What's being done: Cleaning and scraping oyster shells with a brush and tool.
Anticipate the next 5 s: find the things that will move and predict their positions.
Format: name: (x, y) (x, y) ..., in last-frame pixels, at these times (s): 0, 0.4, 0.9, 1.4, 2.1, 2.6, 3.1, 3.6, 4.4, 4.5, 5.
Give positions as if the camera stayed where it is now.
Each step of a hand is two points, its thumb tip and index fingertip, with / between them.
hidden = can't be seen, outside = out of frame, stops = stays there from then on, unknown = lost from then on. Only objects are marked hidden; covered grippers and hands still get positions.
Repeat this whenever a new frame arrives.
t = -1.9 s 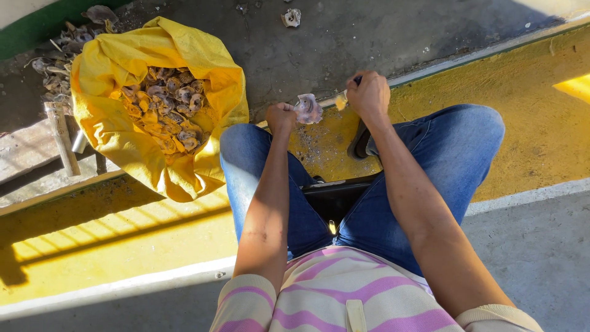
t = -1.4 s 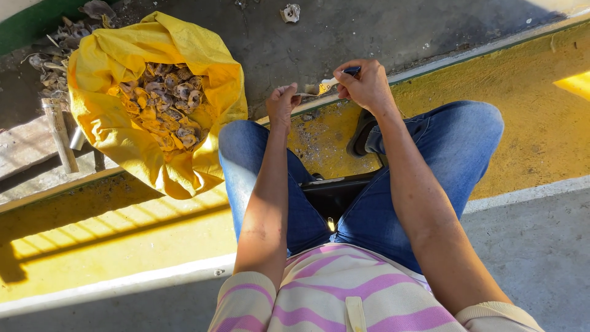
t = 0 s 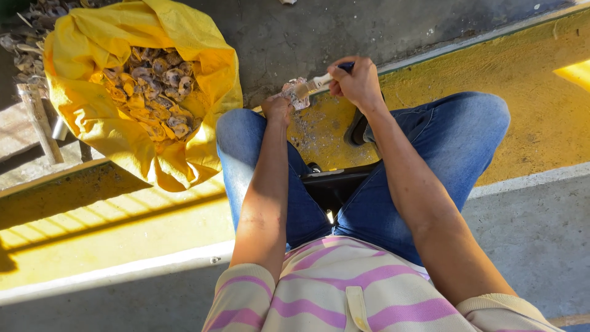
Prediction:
small paintbrush with dark blue handle: (322, 80) (334, 83) (327, 90) (345, 70) (359, 60) (342, 78) (333, 73) (324, 79) (316, 85) (320, 99) (315, 103)
large purplish oyster shell: (296, 93) (299, 97) (297, 96) (299, 103) outside outside outside hidden hidden hidden hidden
small round white oyster shell: hidden hidden hidden hidden hidden hidden (224, 74) (296, 87) (300, 94) stops
left hand: (288, 99)/(285, 97) (290, 101)/(288, 98) (290, 99)/(284, 95) (295, 98)/(291, 97) (202, 57)/(203, 53) (201, 126)/(202, 128) (222, 83)/(223, 75) (293, 84)/(296, 87) (296, 95)/(296, 95) stops
right hand: (334, 75)/(333, 77) (337, 66)/(335, 69) (334, 75)/(335, 77) (351, 60)/(354, 60) (365, 53)/(365, 51) (346, 72)/(347, 68) (346, 67)/(344, 63) (334, 69)/(332, 69) (324, 85)/(324, 84) (325, 86)/(325, 85) (314, 104)/(312, 97)

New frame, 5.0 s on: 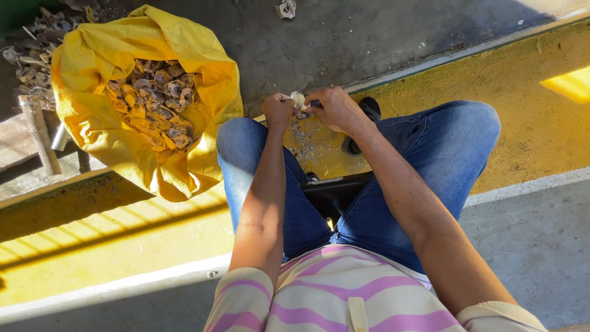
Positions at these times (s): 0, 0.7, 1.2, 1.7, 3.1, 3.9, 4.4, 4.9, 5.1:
small paintbrush with dark blue handle: (311, 103) (317, 86) (329, 73) (327, 94) (331, 95) (326, 90) (320, 92) (321, 72) (332, 88)
small round white oyster shell: (297, 101) (289, 100) (291, 96) (291, 92) (289, 86) hidden hidden hidden hidden
knobbly white oyster shell: hidden hidden hidden hidden hidden hidden hidden (262, 80) (295, 88)
left hand: (292, 99)/(292, 100) (289, 100)/(294, 96) (290, 100)/(290, 98) (290, 96)/(285, 94) (288, 92)/(288, 92) (175, 111)/(175, 109) (184, 124)/(174, 129) (248, 78)/(258, 77) (285, 83)/(292, 85)
right hand: (310, 104)/(309, 98) (334, 71)/(331, 73) (335, 67)/(334, 69) (327, 82)/(326, 82) (334, 80)/(334, 81) (328, 79)/(327, 78) (323, 86)/(322, 83) (338, 64)/(332, 64) (347, 70)/(345, 71)

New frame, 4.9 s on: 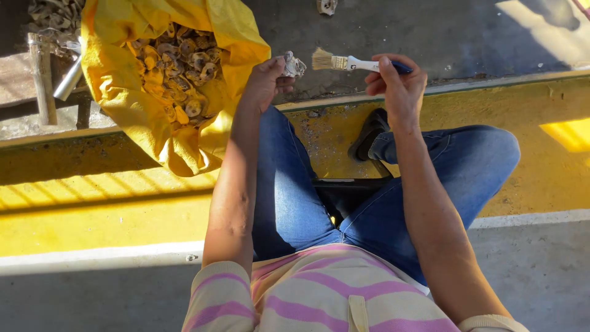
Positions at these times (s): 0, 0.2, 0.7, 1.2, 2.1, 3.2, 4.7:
small paintbrush with dark blue handle: (361, 65) (365, 84) (362, 85) (359, 85) (357, 74) (353, 98) (370, 84)
knobbly white oyster shell: (293, 65) (321, 80) (319, 84) (321, 90) (323, 86) (321, 93) (318, 98)
left hand: (280, 60)/(289, 61) (312, 73)/(319, 77) (314, 79)/(317, 89) (325, 86)/(319, 87) (313, 91)/(314, 83) (315, 95)/(315, 86) (316, 83)/(315, 89)
right hand: (381, 59)/(374, 59) (384, 68)/(382, 70) (378, 72)/(375, 75) (374, 71)/(371, 75) (365, 75)/(364, 76) (355, 90)/(355, 89) (378, 78)/(377, 78)

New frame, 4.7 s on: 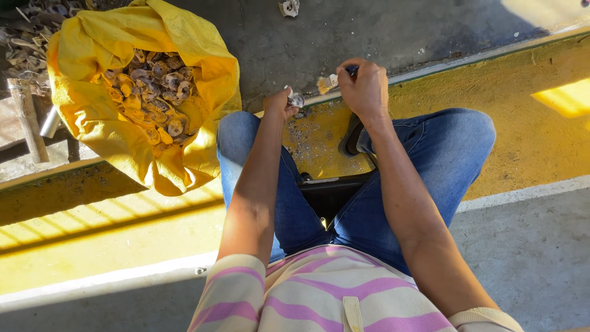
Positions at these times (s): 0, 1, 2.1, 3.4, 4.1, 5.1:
small paintbrush with dark blue handle: (336, 80) (335, 69) (330, 74) (306, 84) (324, 71) (322, 74)
left hand: (290, 83)/(290, 90) (192, 108)/(188, 107) (293, 85)/(293, 83) (292, 84)/(289, 75) (294, 80)/(293, 73) (295, 79)/(297, 80)
right hand: (342, 73)/(342, 73) (339, 63)/(339, 61) (337, 63)/(335, 63) (314, 89)/(313, 81) (333, 66)/(331, 65) (333, 67)/(333, 66)

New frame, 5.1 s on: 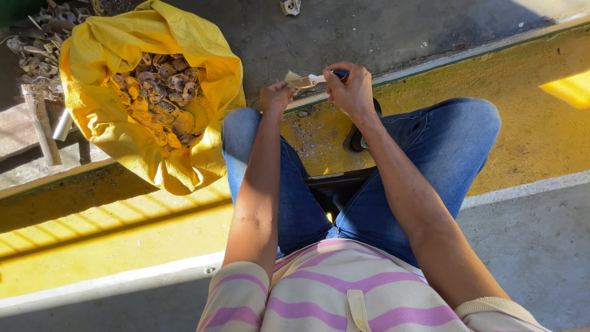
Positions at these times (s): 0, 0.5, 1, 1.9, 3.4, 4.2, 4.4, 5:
small paintbrush with dark blue handle: (317, 79) (319, 79) (331, 68) (339, 68) (336, 87) (332, 69) (323, 101) (330, 84)
small pale oyster shell: (291, 87) (285, 80) (290, 82) (306, 89) hidden hidden hidden hidden
left hand: (293, 85)/(295, 85) (286, 85)/(285, 85) (288, 79)/(291, 81) (307, 97)/(304, 92) (190, 120)/(181, 121) (289, 80)/(285, 86) (288, 91)/(283, 97) (297, 101)/(288, 82)
right hand: (328, 73)/(328, 72) (331, 72)/(330, 72) (338, 63)/(339, 66) (347, 61)/(348, 64) (340, 83)/(341, 79) (341, 75)/(340, 67) (327, 98)/(325, 89) (333, 84)/(333, 79)

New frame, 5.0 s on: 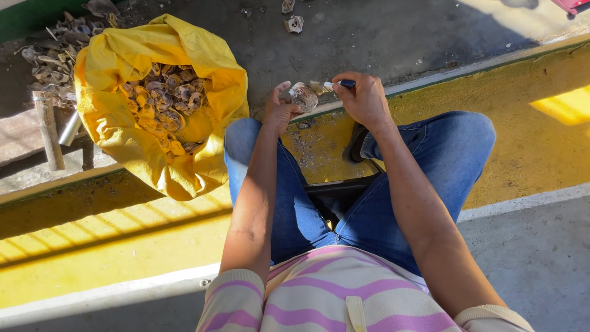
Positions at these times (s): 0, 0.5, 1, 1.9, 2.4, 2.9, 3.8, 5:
small paintbrush with dark blue handle: (331, 86) (327, 90) (329, 83) (323, 92) (336, 77) (348, 80) (330, 87) (342, 78)
broad oyster shell, brown outside and white inside: (303, 98) (303, 100) (308, 103) (299, 91) (313, 87) (303, 22) hidden outside
left hand: (299, 105)/(290, 87) (296, 101)/(297, 96) (300, 107)/(291, 90) (292, 99)/(276, 85) (301, 92)/(289, 75) (284, 40)/(274, 32) (176, 113)/(148, 109) (295, 82)/(301, 94)
right hand: (334, 86)/(334, 81) (337, 83)/(336, 81) (333, 80)/(333, 80) (331, 82)/(332, 82) (348, 69)/(348, 70) (354, 72)/(356, 73) (333, 82)/(334, 79) (353, 69)/(351, 71)

